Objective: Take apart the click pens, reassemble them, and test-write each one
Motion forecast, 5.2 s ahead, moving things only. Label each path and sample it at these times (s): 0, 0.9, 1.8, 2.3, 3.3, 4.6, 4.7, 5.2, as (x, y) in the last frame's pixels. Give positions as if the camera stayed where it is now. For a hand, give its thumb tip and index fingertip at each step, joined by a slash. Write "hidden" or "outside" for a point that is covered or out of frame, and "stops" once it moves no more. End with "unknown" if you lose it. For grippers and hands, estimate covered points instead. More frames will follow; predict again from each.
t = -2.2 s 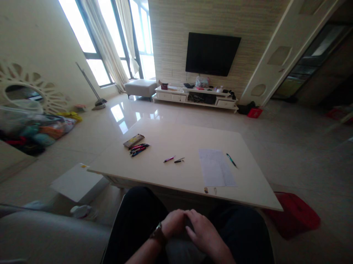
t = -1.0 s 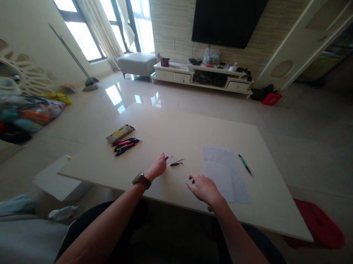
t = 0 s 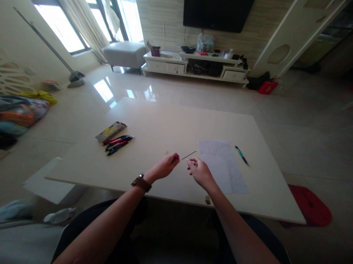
purple click pen: (175, 158) (177, 161) (171, 153) (162, 156) (160, 158) (172, 160) stops
thin ink refill: (189, 155) (191, 155) (179, 149) (167, 151) (166, 155) (182, 155) (182, 158) (183, 158)
left hand: (180, 160)/(177, 164) (182, 166)/(179, 167) (175, 154)/(177, 156) (167, 158)/(168, 157) (161, 161)/(162, 161) (181, 162)/(180, 165) stops
right hand: (188, 160)/(188, 162) (190, 154)/(190, 155) (181, 161)/(184, 156) (183, 162)/(183, 163) (183, 163)/(182, 166) (190, 153)/(194, 154) (192, 152)/(196, 153) (192, 152)/(196, 152)

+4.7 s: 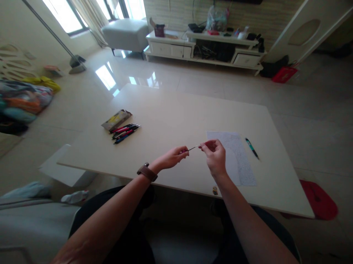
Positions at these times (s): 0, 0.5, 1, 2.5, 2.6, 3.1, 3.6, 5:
purple click pen: (183, 153) (183, 153) (185, 152) (186, 151) (186, 151) (172, 142) (171, 150) (181, 151)
thin ink refill: (191, 149) (192, 149) (192, 149) (193, 149) (193, 149) (177, 137) (176, 147) hidden
black pen grip section: (178, 150) (178, 150) (178, 150) (178, 150) (178, 150) (178, 150) (178, 150) (189, 150)
left hand: (190, 153)/(189, 157) (190, 154)/(189, 158) (190, 152)/(188, 153) (191, 152)/(191, 151) (190, 151)/(191, 151) (177, 143)/(175, 144) (175, 152)/(174, 153) (186, 157)/(187, 154)
right hand: (202, 143)/(206, 144) (203, 143)/(207, 143) (196, 147)/(201, 146) (195, 147)/(200, 145) (196, 147)/(200, 145) (197, 149)/(201, 145) (197, 149)/(200, 149) (193, 149)/(195, 149)

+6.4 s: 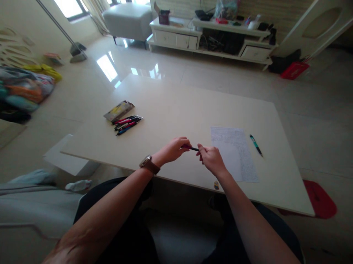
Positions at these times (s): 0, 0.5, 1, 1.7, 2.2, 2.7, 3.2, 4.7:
purple click pen: (188, 147) (188, 147) (176, 143) (174, 139) (192, 147) (195, 147) (196, 151) (193, 152)
black pen grip section: (195, 149) (196, 150) (184, 141) (179, 138) (196, 147) (198, 148) (199, 152) (197, 154)
small silver pen tip: (188, 144) (188, 144) (188, 144) (189, 140) (204, 147) (206, 147) hidden hidden
written sheet of paper: (234, 154) (234, 154) (234, 154) (234, 154) (234, 154) (234, 154) (234, 154) (184, 149)
left hand: (190, 149)/(191, 150) (191, 149)/(192, 150) (175, 144)/(178, 145) (175, 140)/(176, 141) (193, 148)/(191, 151) (195, 148)/(193, 151) (194, 151)/(193, 153) (190, 154)/(191, 154)
right hand: (197, 144)/(197, 155) (195, 151)/(197, 151) (190, 150)/(191, 143) (189, 142)/(189, 141) (204, 148)/(205, 147) (205, 148)/(206, 147) (202, 147)/(201, 148) (193, 157)/(190, 150)

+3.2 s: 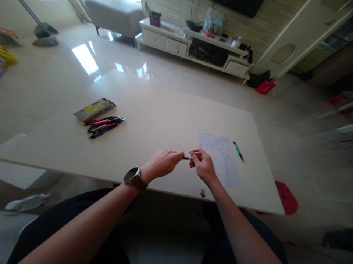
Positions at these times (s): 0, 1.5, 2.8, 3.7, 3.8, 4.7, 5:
purple click pen: (184, 158) (180, 159) (202, 159) (195, 161) (193, 161) (187, 166) (188, 166)
black pen grip section: (187, 158) (185, 161) (195, 165) hidden hidden hidden hidden
written sheet of paper: (219, 158) (171, 155) (172, 172) (181, 183) (186, 183) stops
left hand: (182, 158)/(181, 160) (177, 161)/(178, 161) (159, 165)/(168, 152) (164, 170)/(171, 153) (167, 172)/(173, 154) stops
right hand: (190, 154)/(189, 154) (181, 165)/(178, 156) (199, 149)/(192, 157) (184, 158)/(183, 161) (182, 160)/(182, 164) (177, 167)/(178, 171) (177, 167)/(179, 170)

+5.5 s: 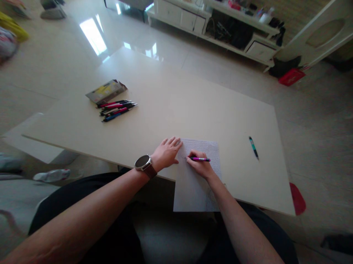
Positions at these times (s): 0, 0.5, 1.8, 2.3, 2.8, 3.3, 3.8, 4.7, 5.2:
purple click pen: (199, 159) (210, 145) (256, 155) stops
written sheet of paper: (198, 175) (198, 175) (202, 164) (219, 157) (235, 158) stops
red click pen: hidden hidden hidden hidden (118, 110) (128, 111) (186, 134) (186, 143) (186, 141)
black pen grip section: hidden hidden hidden hidden hidden (134, 105) (195, 135) (195, 145) (195, 143)
left hand: (177, 162)/(184, 144) (177, 160)/(185, 141) (181, 155)/(186, 142) (125, 125)/(113, 113) (129, 125)/(123, 125) (136, 122)/(131, 119) (180, 134)/(183, 138) (184, 143)/(185, 144) (183, 142)/(186, 143)
right hand: (187, 158)/(190, 162) (203, 143)/(200, 146) (205, 169)/(206, 153) (216, 158)/(211, 152) (207, 159)/(205, 157) (205, 164)/(201, 155) (217, 149)/(214, 148) (201, 141)/(201, 151) (201, 145)/(201, 146)

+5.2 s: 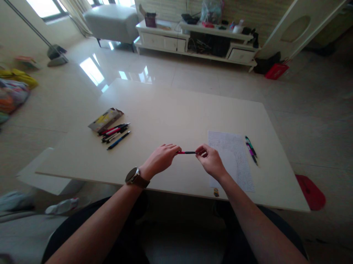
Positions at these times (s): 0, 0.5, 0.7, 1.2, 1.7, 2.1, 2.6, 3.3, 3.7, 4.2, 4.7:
red click pen: (181, 153) (186, 157) (186, 155) (184, 155) (185, 156) (186, 156) (186, 154) (171, 151) (163, 150) (154, 155) (154, 155)
black pen grip section: (190, 153) (191, 157) (191, 155) (190, 154) (191, 155) (191, 157) (195, 152) (203, 148) (202, 150) (211, 147) (208, 149)
left hand: (178, 153)/(182, 154) (188, 160)/(187, 160) (188, 158)/(186, 158) (186, 158)/(184, 159) (186, 158)/(184, 159) (187, 159)/(185, 159) (187, 158)/(185, 159) (170, 152)/(171, 153) (164, 150)/(166, 146) (183, 155)/(184, 157) (182, 156)/(182, 158)
right hand: (196, 154)/(196, 155) (194, 155)/(194, 158) (194, 154)/(194, 156) (193, 156)/(194, 156) (195, 152)/(195, 156) (193, 153)/(195, 155) (190, 154)/(192, 154) (203, 144)/(206, 147) (201, 146)/(203, 148) (216, 142)/(213, 146) (198, 147)/(200, 150)

